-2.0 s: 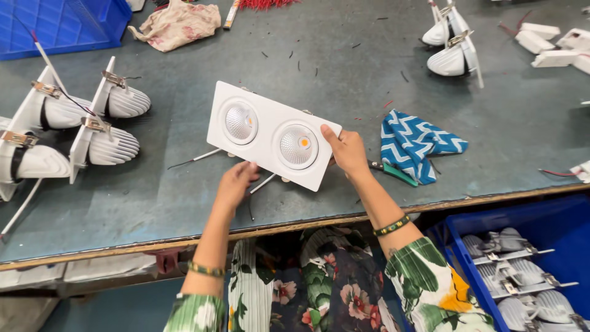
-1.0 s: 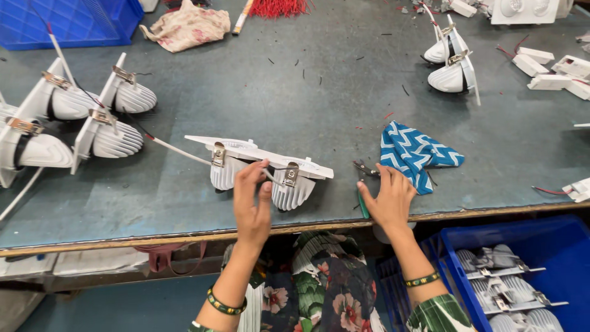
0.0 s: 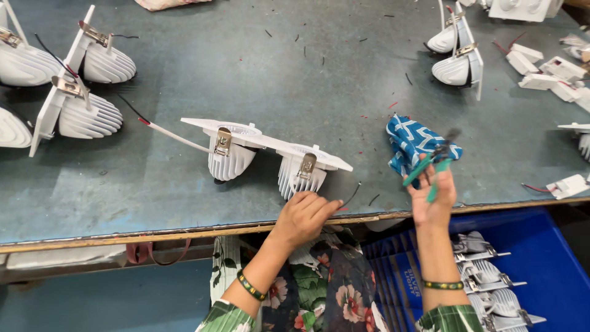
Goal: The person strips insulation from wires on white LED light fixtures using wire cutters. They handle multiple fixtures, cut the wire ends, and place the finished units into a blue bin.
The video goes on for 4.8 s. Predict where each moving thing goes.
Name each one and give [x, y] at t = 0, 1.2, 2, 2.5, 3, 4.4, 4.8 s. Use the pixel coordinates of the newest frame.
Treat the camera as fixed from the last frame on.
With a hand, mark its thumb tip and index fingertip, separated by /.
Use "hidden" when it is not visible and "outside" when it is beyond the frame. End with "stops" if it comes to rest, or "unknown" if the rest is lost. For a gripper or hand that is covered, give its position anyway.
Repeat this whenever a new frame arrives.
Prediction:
white twin-spot LED fixture: [265, 155] [265, 150] [243, 151] [249, 155] [252, 156] [252, 153] [258, 152]
green-handled wire cutters: [435, 162] [427, 175] [331, 201] [332, 209] [334, 213] [351, 193] [350, 189]
left hand: [330, 210]/[340, 201] [321, 205]/[318, 201] [302, 198]/[302, 198] [307, 208]/[309, 207] [313, 211]/[313, 210] [318, 208]/[316, 202] [196, 182]/[159, 163]
right hand: [444, 173]/[439, 152] [433, 176]/[416, 154] [331, 224]/[336, 181] [332, 230]/[335, 190] [334, 230]/[338, 195] [333, 209]/[348, 176] [336, 207]/[352, 174]

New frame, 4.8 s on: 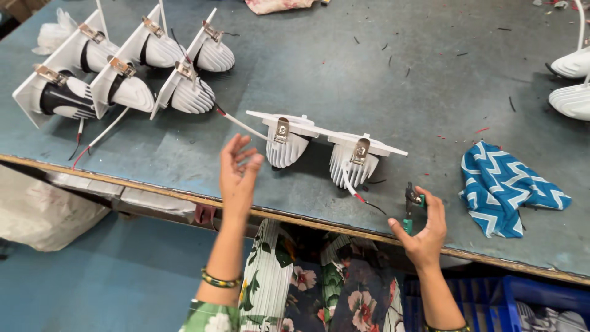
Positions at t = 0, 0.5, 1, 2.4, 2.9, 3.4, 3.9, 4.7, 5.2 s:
white twin-spot LED fixture: [324, 146] [350, 144] [388, 139] stops
green-handled wire cutters: [410, 205] [411, 206] [413, 207] [399, 218] [412, 210] [402, 210] [396, 208] [382, 206] [384, 206]
left hand: [262, 161]/[237, 138] [326, 176]/[285, 145] [321, 152]/[318, 129] [377, 206]/[378, 201] [377, 197]/[376, 193] [371, 190]/[369, 182] [366, 190]/[365, 186] [364, 198]/[364, 196] [365, 197]/[366, 194]
right hand: [391, 220]/[417, 190] [390, 220]/[418, 191] [396, 219]/[422, 192] [393, 227]/[401, 203] [394, 223]/[417, 190] [387, 222]/[411, 189] [385, 220]/[405, 186] [378, 217]/[390, 188] [380, 216]/[395, 192]

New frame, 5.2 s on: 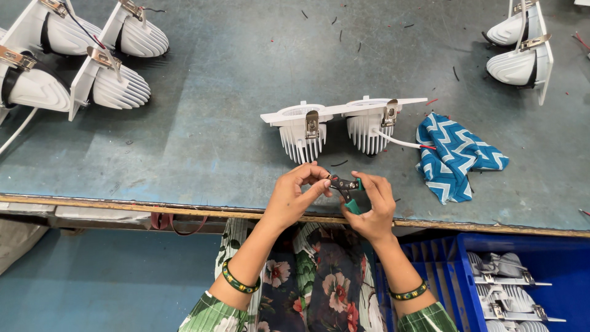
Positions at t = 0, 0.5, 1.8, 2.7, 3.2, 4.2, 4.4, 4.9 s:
green-handled wire cutters: [347, 189] [349, 191] [358, 208] [358, 197] [358, 198] [418, 195] [393, 203] [354, 198]
left hand: [327, 183]/[328, 180] [328, 182]/[328, 181] [335, 184]/[328, 177] [337, 184]/[333, 175] [336, 184]/[330, 175] [333, 172]/[331, 170] [337, 176]/[332, 170] [337, 175]/[332, 171]
right hand: [344, 199]/[356, 174] [346, 198]/[354, 176] [345, 226]/[355, 194] [355, 210]/[370, 186] [357, 209]/[370, 188] [407, 205]/[405, 178] [380, 224]/[383, 189] [351, 222]/[360, 189]

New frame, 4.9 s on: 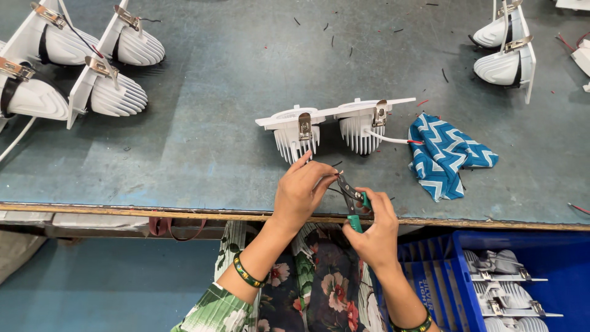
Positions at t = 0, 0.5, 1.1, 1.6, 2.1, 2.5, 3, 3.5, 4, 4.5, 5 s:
white twin-spot LED fixture: [332, 124] [331, 124] [332, 124] [331, 123] [331, 122] [335, 123] [326, 123] [325, 120] [331, 134] [332, 142] [332, 142]
green-handled wire cutters: [352, 197] [351, 196] [350, 196] [351, 200] [401, 195] [405, 189] [415, 191] [405, 187] [406, 207] [390, 220] [396, 222]
left hand: [335, 175]/[329, 171] [334, 174]/[330, 174] [332, 176]/[330, 174] [335, 174]/[336, 169] [319, 157]/[320, 154] [295, 181]/[264, 162] [339, 148]/[334, 122] [376, 150]/[381, 136] [357, 177]/[358, 173] [357, 185]/[359, 184] [354, 182]/[357, 178]
right hand: [349, 222]/[358, 189] [346, 216]/[357, 187] [341, 210]/[355, 188] [339, 216]/[345, 196] [388, 214]/[387, 185] [386, 200]/[402, 168] [394, 200]/[409, 168] [385, 197]/[401, 164] [380, 222]/[397, 174] [364, 244]/[374, 184] [365, 239]/[385, 187]

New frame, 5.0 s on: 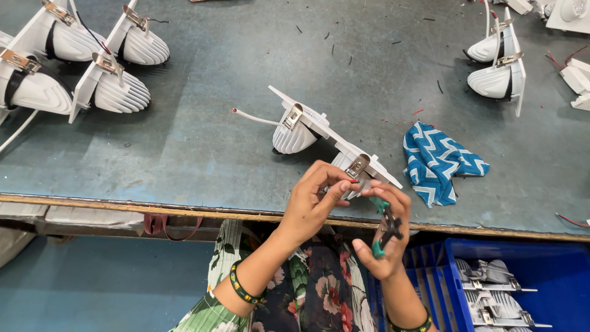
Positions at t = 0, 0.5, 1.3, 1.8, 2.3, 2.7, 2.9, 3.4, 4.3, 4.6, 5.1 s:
green-handled wire cutters: [387, 224] [375, 230] [389, 232] [375, 215] [368, 210] [368, 214] [368, 215] [369, 219] [367, 221] [371, 224] [371, 227]
left hand: [348, 184]/[351, 181] [353, 193]/[353, 188] [362, 213]/[358, 200] [347, 197]/[351, 194] [348, 200]/[352, 198] [347, 201]/[349, 199] [346, 202]/[348, 200] [351, 210]/[341, 203] [344, 198]/[342, 203] [341, 199]/[335, 196] [356, 202]/[349, 201]
right hand: [357, 240]/[378, 190] [347, 248]/[366, 194] [364, 254]/[370, 200] [361, 224]/[382, 191] [361, 218]/[378, 191] [362, 219]/[376, 196] [362, 219]/[376, 198] [366, 227]/[371, 205] [361, 248]/[346, 215] [359, 247]/[356, 213] [363, 234]/[385, 209]

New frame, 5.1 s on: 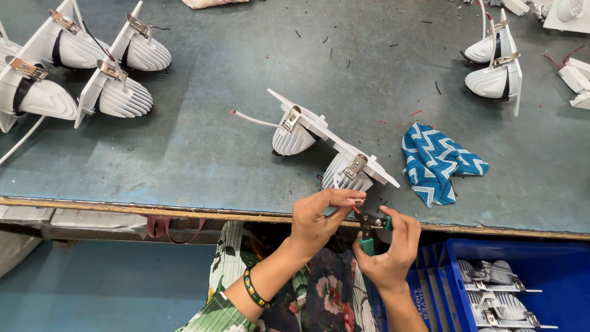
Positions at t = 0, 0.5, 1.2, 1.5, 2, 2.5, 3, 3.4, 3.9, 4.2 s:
green-handled wire cutters: [371, 227] [371, 226] [371, 228] [371, 227] [374, 223] [408, 221] [411, 218] [428, 206] [422, 166] [431, 169]
left hand: [354, 202]/[348, 201] [357, 205]/[350, 203] [357, 207]/[352, 206] [359, 202]/[355, 202] [366, 194]/[365, 193] [325, 186]/[321, 183] [294, 162]/[293, 160] [242, 174]/[255, 181] [284, 182]/[277, 173] [287, 183]/[282, 177]
right hand: [363, 234]/[384, 209] [361, 228]/[380, 209] [361, 227]/[378, 213] [355, 233]/[370, 217] [366, 239]/[369, 209] [394, 238]/[392, 207] [396, 234]/[398, 202] [407, 206]/[427, 181] [403, 172]/[443, 156] [384, 199]/[395, 160]

